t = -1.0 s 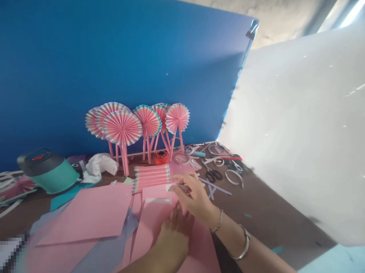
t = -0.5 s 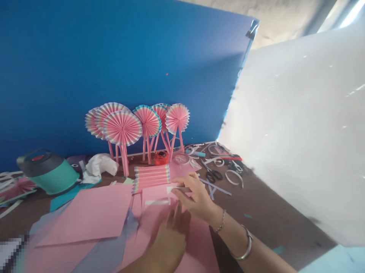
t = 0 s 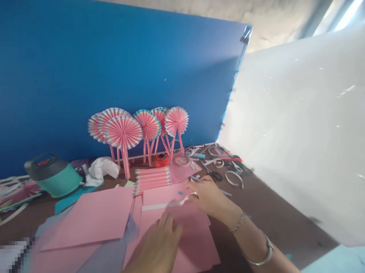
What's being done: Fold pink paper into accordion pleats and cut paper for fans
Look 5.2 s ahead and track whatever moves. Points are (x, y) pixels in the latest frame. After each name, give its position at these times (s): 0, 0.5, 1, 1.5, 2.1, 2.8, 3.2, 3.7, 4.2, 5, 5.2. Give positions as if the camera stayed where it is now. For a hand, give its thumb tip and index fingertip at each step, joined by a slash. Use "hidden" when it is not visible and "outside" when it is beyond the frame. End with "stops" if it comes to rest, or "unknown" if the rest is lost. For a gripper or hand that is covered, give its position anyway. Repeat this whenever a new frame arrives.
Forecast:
pink paper sheet: (178, 237) (179, 234) (179, 234) (179, 234) (179, 234) (179, 234) (179, 234) (179, 234) (179, 234) (176, 226) (175, 228)
thin roll of white tape: (195, 195) (205, 195) (206, 194) (205, 194) (204, 195) (205, 195) (206, 196) (205, 196) (205, 195) (195, 182) (194, 183)
white tape backing strip: (167, 205) (170, 203) (171, 203) (170, 204) (170, 204) (176, 204) (177, 203) (156, 206) (155, 208) (139, 218) (137, 216)
left hand: (172, 238)/(179, 233) (173, 239)/(173, 211) (173, 239)/(173, 212) (174, 238)/(172, 213) (174, 237)/(171, 213) (178, 228)/(173, 205) (180, 220)/(176, 206) (191, 217)/(190, 201) (186, 211)/(187, 200) (184, 189)/(184, 199) (185, 189)/(184, 197)
right hand: (192, 192)/(186, 191) (201, 196)/(197, 195) (202, 198)/(197, 196) (202, 199)/(197, 198) (202, 199)/(198, 199) (201, 203)/(199, 199) (205, 203)/(198, 201) (205, 203)/(198, 201) (205, 199)/(197, 194) (194, 186)/(188, 181) (193, 185)/(187, 181)

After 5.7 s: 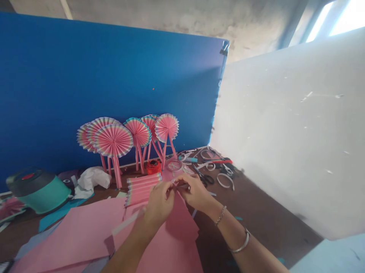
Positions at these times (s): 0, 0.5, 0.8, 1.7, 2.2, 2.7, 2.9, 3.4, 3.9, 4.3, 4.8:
pink paper sheet: (163, 235) (166, 233) (164, 233) (169, 229) (172, 227) (174, 225) (178, 226) (178, 228) (175, 227) (177, 228) (178, 229)
thin roll of white tape: (182, 187) (183, 184) (182, 184) (175, 180) (173, 177) (171, 175) (172, 175) (177, 175) stops
black-handled scissors: (205, 177) (205, 177) (205, 177) (198, 179) (204, 195) (210, 201) (202, 192) (204, 186) (203, 191) (204, 193) (195, 191)
white tape backing strip: (127, 223) (130, 224) (127, 226) hidden hidden hidden (151, 229) (153, 227) (155, 224) (156, 225) (158, 225)
left hand: (171, 189)/(176, 192) (173, 187)/(175, 190) (172, 187)/(175, 190) (172, 186)/(172, 188) (170, 183)/(169, 186) (171, 180)/(168, 183) (172, 180)/(169, 183) (175, 185)/(173, 188) (174, 185)/(171, 187) (175, 185)/(173, 189) (176, 186)/(173, 191)
right hand: (181, 190)/(176, 186) (177, 187)/(179, 182) (176, 186)/(176, 186) (197, 180)/(192, 173) (201, 201)/(199, 199) (203, 206)/(198, 206) (204, 214)/(197, 210) (200, 185)/(197, 186) (201, 193)/(198, 193) (201, 199)/(198, 197) (195, 199)/(192, 196)

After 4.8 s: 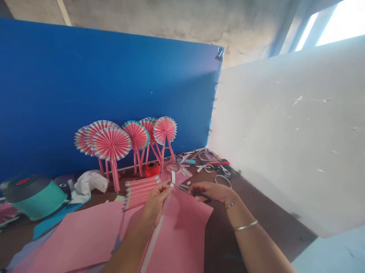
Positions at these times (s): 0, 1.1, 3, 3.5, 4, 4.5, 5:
pink paper sheet: (177, 231) (179, 233) (179, 233) (175, 230) (173, 222) (166, 220) (166, 211)
thin roll of white tape: (175, 179) (177, 181) (185, 178) (187, 180) hidden hidden hidden
white tape backing strip: (157, 228) (155, 232) (159, 228) (154, 224) (161, 198) (161, 196) (159, 184)
left hand: (175, 188)/(172, 193) (176, 188)/(173, 191) (177, 187)/(174, 190) (176, 182)/(174, 184) (150, 156)/(155, 161) (127, 155)/(127, 155) (146, 257)/(158, 242)
right hand: (194, 200)/(191, 198) (189, 200)/(185, 196) (190, 183)/(192, 180) (192, 178)/(192, 181) (181, 181)/(183, 183) (185, 187)/(182, 186) (185, 184)/(185, 183)

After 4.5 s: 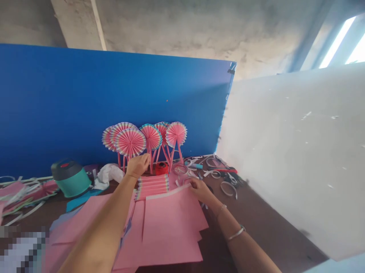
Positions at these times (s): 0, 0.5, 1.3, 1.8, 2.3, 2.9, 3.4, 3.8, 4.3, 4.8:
pink paper sheet: (171, 215) (172, 207) (166, 227) (173, 237) (174, 221) (172, 219) (171, 220) (173, 223) stops
white tape backing strip: (168, 193) (167, 182) (159, 198) (161, 204) (165, 195) (162, 191) (171, 190) stops
left hand: (141, 153)/(142, 154) (151, 242)/(163, 230) (150, 200)/(142, 208) (153, 203)/(151, 212) (146, 199)/(146, 209) (148, 200)/(143, 209) unknown
right hand: (190, 189)/(187, 187) (191, 185)/(190, 185) (173, 199)/(172, 193) (170, 204)/(178, 209) (186, 189)/(192, 194) (187, 175)/(186, 176) (148, 198)/(147, 203) (149, 199)/(147, 204) stops

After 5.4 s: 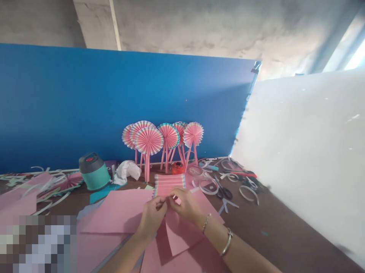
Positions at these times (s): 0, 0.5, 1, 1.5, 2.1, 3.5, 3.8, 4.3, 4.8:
pink paper sheet: (190, 223) (180, 207) (184, 230) (185, 227) stops
lavender paper strip: (230, 202) (230, 202) (230, 202) (230, 202) (212, 189) (176, 202) (175, 205) stops
white tape backing strip: (192, 191) (214, 173) (216, 167) (217, 161) hidden hidden hidden hidden hidden
left hand: (169, 201)/(170, 205) (157, 191)/(157, 197) (156, 207)/(158, 201) (184, 233)/(193, 222) (195, 253)/(192, 246) (162, 201)/(160, 209) (159, 205)/(158, 211) (156, 208)/(159, 205) (154, 212)/(159, 206)
right hand: (170, 198)/(169, 201) (236, 167)/(236, 169) unknown

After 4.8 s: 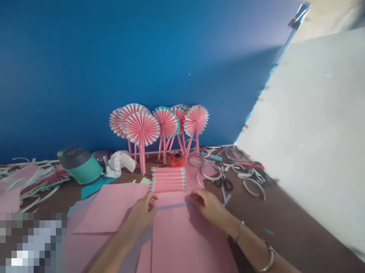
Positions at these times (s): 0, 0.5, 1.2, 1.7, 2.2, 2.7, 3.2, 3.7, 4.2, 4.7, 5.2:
lavender paper strip: (172, 206) (172, 206) (173, 206) (173, 206) (175, 206) (174, 209) (174, 209) (174, 209) (174, 207) (178, 204) (187, 195)
left hand: (151, 208)/(157, 202) (151, 208)/(157, 201) (152, 208)/(158, 203) (152, 207)/(158, 203) (152, 207)/(157, 209) (168, 232)/(179, 221) (173, 236)/(179, 219) (172, 239)/(179, 218) (174, 239)/(180, 220) (173, 236)/(181, 218) (173, 234)/(180, 218)
right hand: (196, 201)/(191, 199) (197, 202)/(190, 198) (198, 202)/(190, 198) (198, 202)/(191, 198) (202, 206)/(190, 197) (199, 203)/(191, 196) (200, 202)/(192, 196) (198, 201)/(190, 193) (190, 197)/(188, 191) (196, 194)/(195, 190) (207, 190)/(207, 186)

